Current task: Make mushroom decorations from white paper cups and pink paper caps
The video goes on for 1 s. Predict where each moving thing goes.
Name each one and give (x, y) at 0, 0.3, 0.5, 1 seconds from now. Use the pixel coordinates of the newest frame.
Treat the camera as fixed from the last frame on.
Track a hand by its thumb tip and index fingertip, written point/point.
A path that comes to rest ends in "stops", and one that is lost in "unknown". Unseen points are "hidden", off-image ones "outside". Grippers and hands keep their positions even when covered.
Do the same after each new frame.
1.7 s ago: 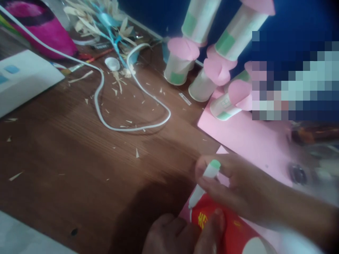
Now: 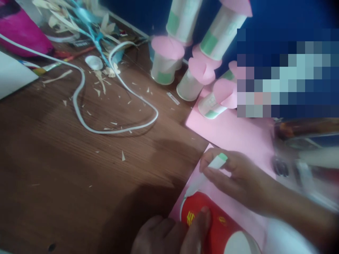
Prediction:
white pen with green end: (206, 175) (218, 175) (229, 178) (262, 215)
right hand: (203, 169)/(203, 175) (219, 169)/(217, 175) (230, 172)/(225, 177) (268, 220)/(255, 213)

